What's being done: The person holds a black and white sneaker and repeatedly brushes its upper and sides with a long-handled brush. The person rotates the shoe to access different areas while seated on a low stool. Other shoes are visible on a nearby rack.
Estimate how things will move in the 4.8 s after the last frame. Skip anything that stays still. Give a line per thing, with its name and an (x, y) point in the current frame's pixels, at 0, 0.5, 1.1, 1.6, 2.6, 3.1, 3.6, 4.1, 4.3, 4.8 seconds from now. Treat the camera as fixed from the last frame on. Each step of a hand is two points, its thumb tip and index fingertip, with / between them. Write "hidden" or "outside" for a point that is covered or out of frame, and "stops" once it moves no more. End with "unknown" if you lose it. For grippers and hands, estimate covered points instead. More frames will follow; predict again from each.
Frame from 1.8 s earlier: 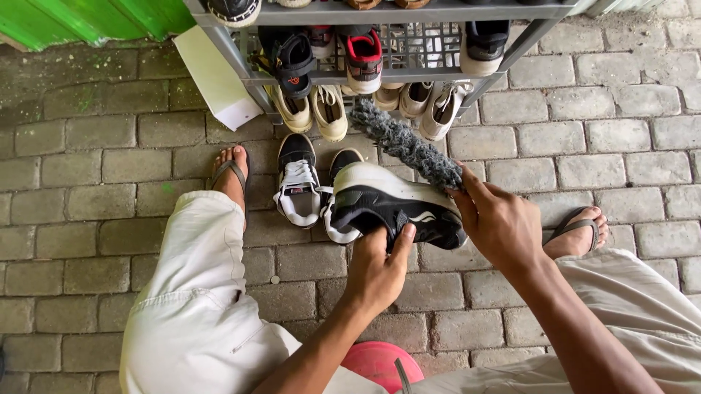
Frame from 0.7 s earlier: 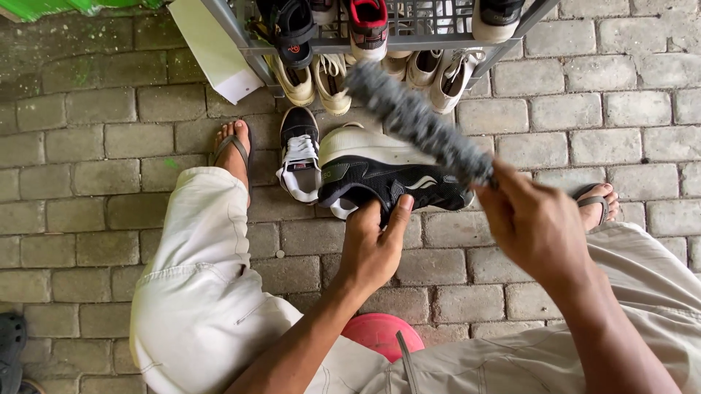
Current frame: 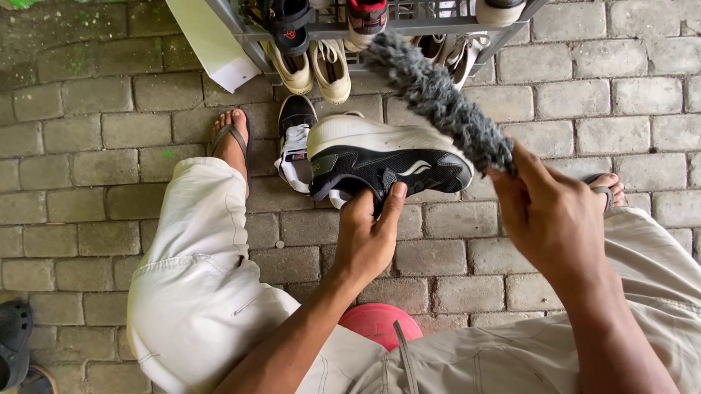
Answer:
black sneaker with thick white sole: (386, 159) (388, 158) (396, 167) (410, 182) (421, 182) (428, 193) (438, 187) (429, 188) (419, 180) (398, 162)
gray fluffy duster brush: (447, 107) (389, 166) (446, 91) (383, 164) (403, 142) (447, 110) (464, 89) (434, 102) (423, 100) (447, 106)
left hand: (399, 189)/(391, 216) (402, 193)/(400, 202) (416, 206)/(406, 216) (431, 212)/(419, 212) (438, 223)/(416, 219) (435, 235)/(417, 232) (439, 235)/(423, 232) (436, 223)/(418, 226) (427, 207)/(417, 222) (393, 186)/(397, 195)
right hand: (494, 176)/(499, 147) (474, 199)/(474, 169) (487, 167)/(488, 145) (457, 191)/(454, 154) (483, 184)/(495, 169) (485, 157)/(508, 176) (492, 160)/(524, 192) (485, 170)/(504, 195) (483, 175)/(506, 194) (489, 161)/(503, 189)

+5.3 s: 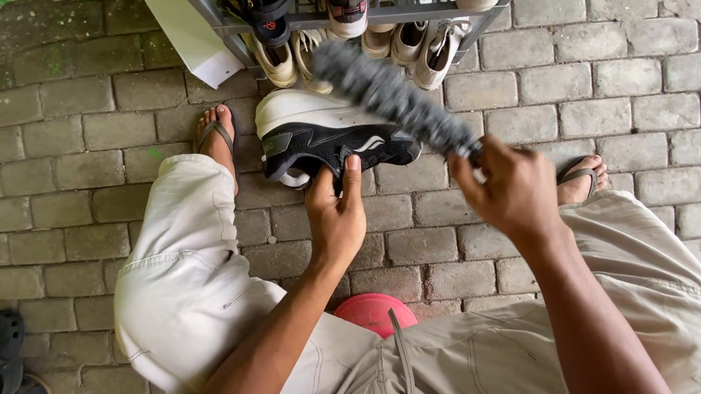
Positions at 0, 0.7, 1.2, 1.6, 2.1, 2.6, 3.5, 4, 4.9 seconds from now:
black sneaker with thick white sole: (334, 136) (345, 139) (357, 147) (351, 141) (338, 136) (309, 130) (338, 140) (346, 150) (341, 147)
gray fluffy duster brush: (403, 104) (403, 78) (349, 158) (349, 153) (380, 111) (399, 94) (403, 76) (331, 149) (334, 127)
left hand: (352, 161)/(357, 155) (360, 170)/(365, 164) (349, 164)/(364, 165) (347, 158)/(350, 153) (352, 160)/(345, 162) (333, 147)/(328, 154) (320, 147)/(328, 158) (342, 157)/(347, 166) (331, 155)/(341, 157)
right hand: (455, 160)/(478, 175) (441, 145)/(461, 165) (421, 182)/(438, 194) (430, 186)/(439, 179) (441, 173)/(428, 139) (446, 160)/(439, 126) (450, 157)/(445, 126) (423, 189)/(412, 159) (419, 177)/(411, 154)

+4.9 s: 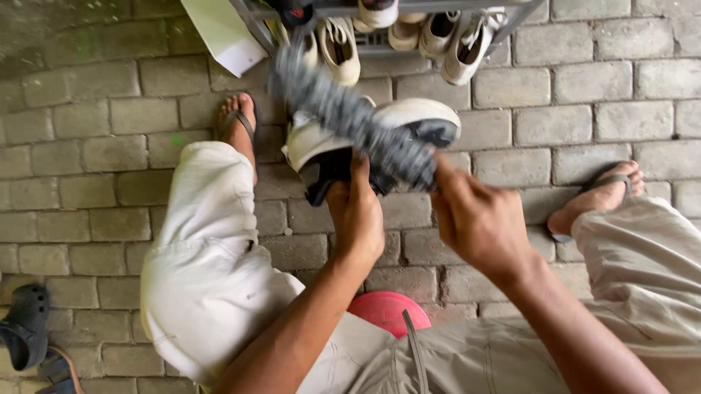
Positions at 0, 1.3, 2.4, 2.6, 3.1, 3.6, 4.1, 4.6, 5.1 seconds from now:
black sneaker with thick white sole: (367, 144) (385, 151) (431, 197) (433, 204) (440, 203) (400, 167) (403, 170) (384, 172) (417, 161)
gray fluffy duster brush: (361, 124) (472, 78) (389, 153) (407, 119) (423, 110) (419, 108) (420, 105) (405, 122) (410, 122)
left hand: (357, 152)/(366, 155) (362, 142)/(371, 166) (429, 181)/(419, 207) (435, 188)/(414, 220) (453, 212)/(427, 221) (429, 180)/(417, 179) (443, 210)/(432, 200) (431, 212)/(425, 210) (451, 207)/(432, 196)
right hand: (448, 178)/(441, 154) (511, 160)/(514, 128) (472, 195)/(462, 160) (476, 174)/(467, 145) (488, 171)/(482, 141) (483, 178)/(479, 145) (472, 173)/(472, 139) (462, 178)/(457, 147) (482, 172)/(467, 145)

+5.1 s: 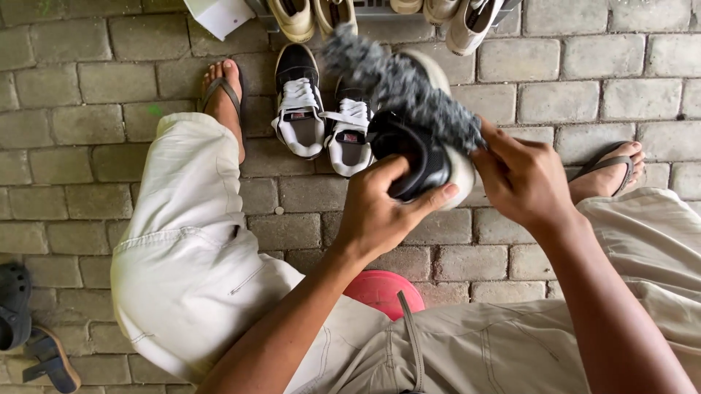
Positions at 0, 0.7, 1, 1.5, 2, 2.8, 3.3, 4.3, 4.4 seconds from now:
black sneaker with thick white sole: (418, 137) (439, 144) (451, 151) (469, 160) (443, 150) (461, 153) (447, 143) (485, 97) (466, 106)
gray fluffy duster brush: (410, 92) (444, 67) (496, 38) (522, 35) (483, 60) (491, 63) (489, 64) outside outside
left hand: (454, 189)/(434, 176) (435, 175)/(421, 187) (438, 192)/(412, 210) (442, 220)/(410, 229) (435, 213)/(411, 225) (447, 217)/(432, 228) (434, 210)/(430, 215) (437, 174)/(440, 148) (424, 164)/(430, 150)
right hand: (486, 150)/(471, 120) (506, 147)/(508, 110) (538, 117)/(545, 82) (555, 125)/(560, 95) (527, 144)/(531, 110) (549, 138)/(543, 140) (531, 133)/(530, 147) (580, 86)/(559, 141) (560, 89)/(543, 138)

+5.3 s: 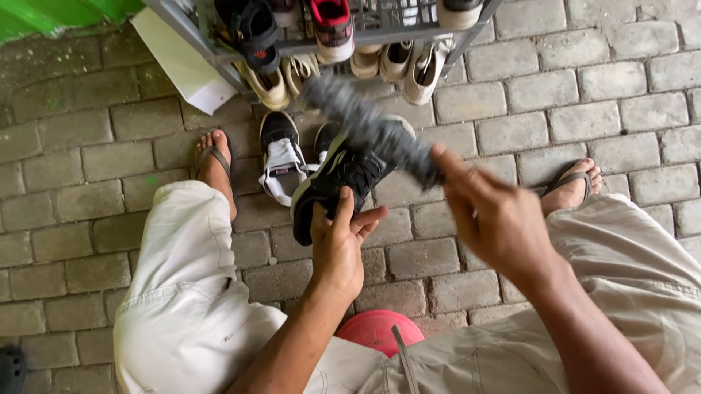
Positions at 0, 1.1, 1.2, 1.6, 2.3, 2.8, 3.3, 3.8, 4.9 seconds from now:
black sneaker with thick white sole: (348, 175) (367, 181) (370, 181) (379, 197) (400, 192) (404, 207) (404, 198) (384, 193) (394, 205)
gray fluffy duster brush: (375, 131) (415, 119) (381, 145) (372, 151) (389, 119) (368, 142) (393, 129) (392, 150) (401, 161)
left hand: (346, 183)/(344, 195) (358, 192)/(367, 196) (367, 193)/(376, 202) (370, 195)/(377, 215) (386, 193)/(395, 214) (395, 205)/(402, 209) (395, 213)/(399, 217) (362, 194)/(373, 188) (380, 202)/(382, 218)
right hand: (453, 186)/(431, 148) (482, 166)/(471, 137) (466, 190)/(455, 153) (450, 189)/(439, 156) (456, 176)/(450, 151) (438, 177)/(433, 158) (453, 167)/(452, 146) (472, 183)/(471, 156) (485, 193)/(476, 167)

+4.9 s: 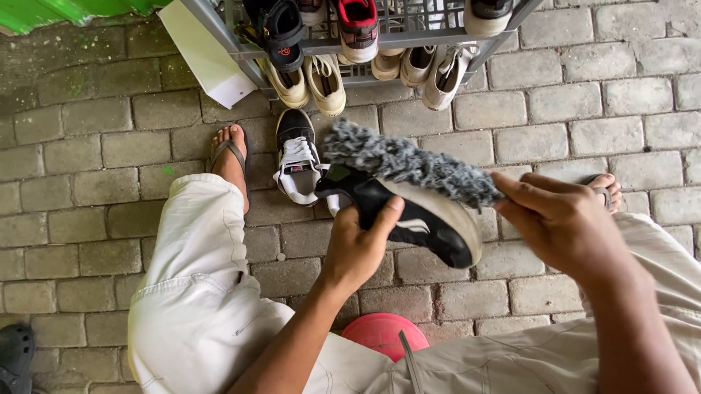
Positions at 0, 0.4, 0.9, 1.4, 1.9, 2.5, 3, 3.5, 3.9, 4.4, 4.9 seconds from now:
black sneaker with thick white sole: (407, 210) (437, 243) (420, 236) (419, 238) (450, 249) (390, 207) (375, 198) (380, 191) (389, 203) (409, 219) (387, 201)
gray fluffy duster brush: (416, 166) (416, 114) (413, 156) (410, 158) (449, 140) (410, 184) (419, 185) (460, 163) (358, 190) (381, 166) (437, 180)
left hand: (394, 206)/(393, 222) (443, 266)/(424, 265) (432, 255)/(393, 264) (431, 258)/(402, 260) (454, 277)/(417, 272) (406, 210)/(398, 207) (387, 198)/(384, 190) (386, 195)/(383, 194) (402, 209)/(389, 217) (414, 219)/(407, 221) (385, 202)/(385, 215)
right hand: (501, 203)/(493, 176) (494, 173)/(491, 149) (491, 187)/(489, 161) (488, 197)/(491, 174) (517, 189)/(516, 167) (488, 219)/(480, 204) (494, 219)/(484, 197) (540, 194)/(530, 172) (441, 213)/(431, 202) (455, 201)/(453, 177) (521, 207)/(509, 182)

